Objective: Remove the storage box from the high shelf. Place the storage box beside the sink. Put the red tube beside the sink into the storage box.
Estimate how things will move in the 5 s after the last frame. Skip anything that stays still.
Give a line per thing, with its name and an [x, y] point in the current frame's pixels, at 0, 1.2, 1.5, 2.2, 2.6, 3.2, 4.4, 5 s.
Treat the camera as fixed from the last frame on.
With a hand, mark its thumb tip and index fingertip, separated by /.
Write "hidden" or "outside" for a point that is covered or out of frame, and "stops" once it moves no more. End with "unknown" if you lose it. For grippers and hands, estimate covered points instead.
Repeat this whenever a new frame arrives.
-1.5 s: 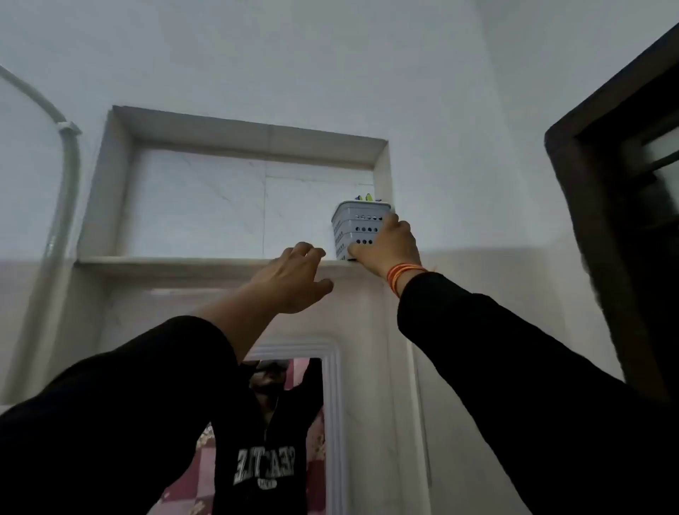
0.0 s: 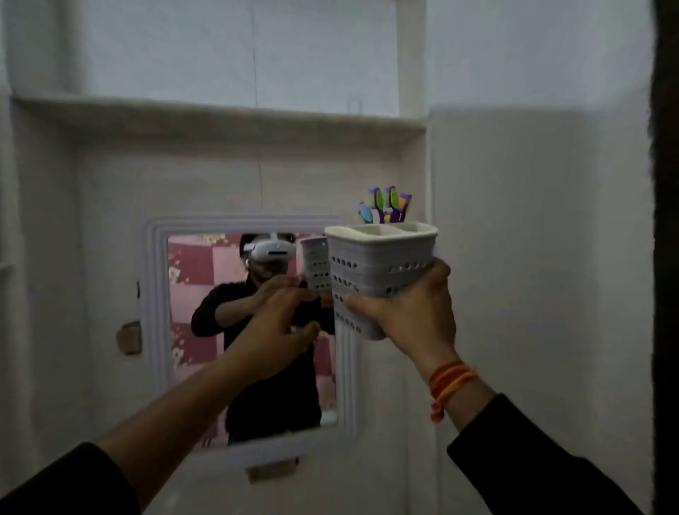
grey perforated storage box with toothbrushes: [380, 274] outside outside outside outside outside outside outside
left hand: [318, 327]/[319, 299] outside outside outside outside outside outside outside
right hand: [342, 297]/[414, 263] outside outside outside outside outside outside outside

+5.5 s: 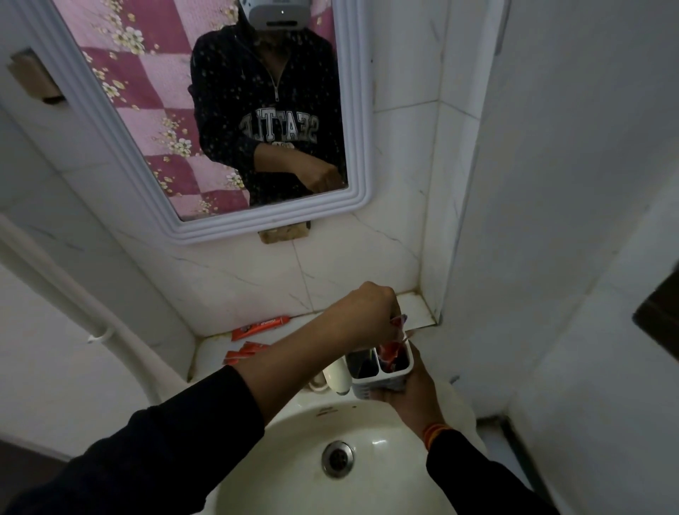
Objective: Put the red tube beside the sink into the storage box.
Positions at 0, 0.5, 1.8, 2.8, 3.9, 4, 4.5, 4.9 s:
grey perforated storage box with toothbrushes: [381, 366] [380, 366] [376, 350] stops
small red toothpaste tube: [256, 347] [256, 347] [281, 352] [279, 337] [366, 364] stops
small red toothpaste tube: [240, 358] [240, 358] [240, 358] [240, 358] [240, 358] [237, 390] [258, 382] [258, 378]
left hand: [399, 322]/[386, 328] [390, 331]/[382, 331] [276, 355]/[277, 342] [277, 352]/[275, 347] [266, 360]/[271, 350] [259, 397]/[257, 378] [266, 381]/[257, 384] [258, 381]/[255, 375]

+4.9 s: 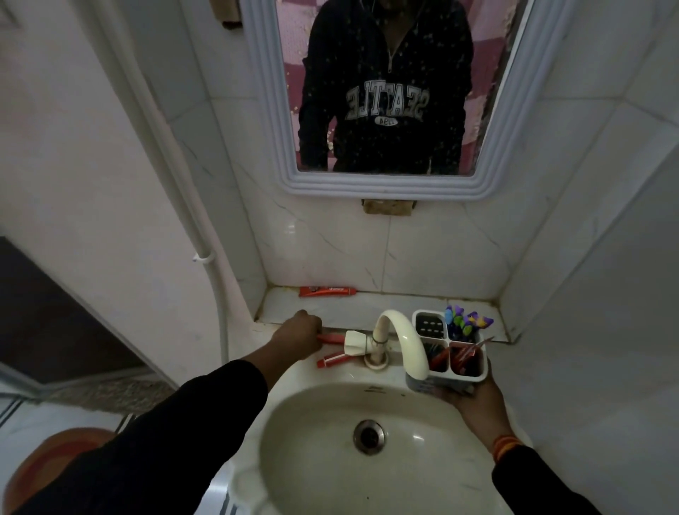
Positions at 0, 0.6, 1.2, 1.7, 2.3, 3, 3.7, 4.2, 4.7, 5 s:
small red toothpaste tube: [330, 339] [453, 305] [433, 359] stops
small red toothpaste tube: [335, 360] [335, 360] [335, 360] [329, 346] [408, 270] [437, 232] [422, 225] [444, 263] [434, 318] [423, 327]
left hand: [320, 342]/[317, 334] [452, 279]/[448, 281] [366, 303]/[367, 302] [323, 357]/[320, 345] [398, 253]/[393, 246] [446, 246]/[448, 268] [453, 244]/[443, 249] [478, 277]/[454, 262] [450, 320]/[444, 305] [401, 290]/[402, 292]

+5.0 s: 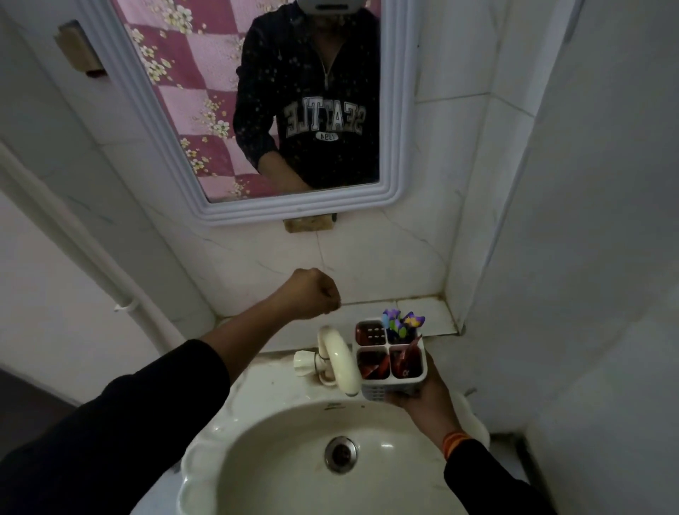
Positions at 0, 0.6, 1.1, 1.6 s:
small red toothpaste tube: [262, 324] [271, 322] [343, 303] [370, 333]
left hand: [334, 304]/[336, 305] [283, 324]/[284, 311] [343, 298]/[351, 292] [378, 291]/[362, 307]
right hand: [384, 395]/[399, 347] [381, 402]/[393, 360] [369, 397]/[393, 349] [377, 400]/[400, 348]

